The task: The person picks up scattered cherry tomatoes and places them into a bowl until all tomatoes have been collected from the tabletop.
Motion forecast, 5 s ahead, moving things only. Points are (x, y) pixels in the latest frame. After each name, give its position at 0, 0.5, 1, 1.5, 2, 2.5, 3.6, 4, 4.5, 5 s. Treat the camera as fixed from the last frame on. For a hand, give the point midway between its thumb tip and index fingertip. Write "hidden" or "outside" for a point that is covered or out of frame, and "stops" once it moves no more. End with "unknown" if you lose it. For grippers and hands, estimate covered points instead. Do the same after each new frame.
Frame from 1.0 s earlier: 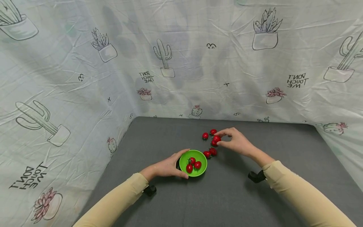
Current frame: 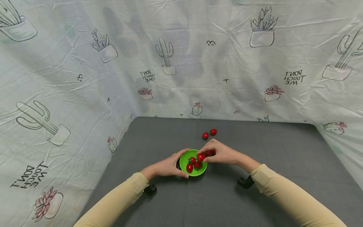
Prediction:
red cherry tomato: (201, 157) (199, 163) (198, 167) stops
right hand: (199, 158) (196, 166) (196, 167) (199, 164) (204, 156) (213, 145) (219, 137) (219, 137) (217, 139) (216, 140)

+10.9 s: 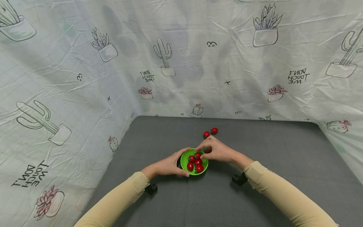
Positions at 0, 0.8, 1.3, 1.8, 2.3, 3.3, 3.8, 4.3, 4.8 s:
right hand: (197, 155) (203, 146) (210, 141) (218, 129) (218, 124) (213, 129) (213, 131) stops

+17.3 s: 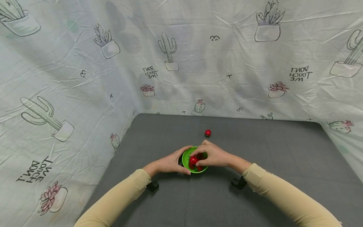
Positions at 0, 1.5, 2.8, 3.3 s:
right hand: (191, 162) (203, 149) (213, 143) (212, 148)

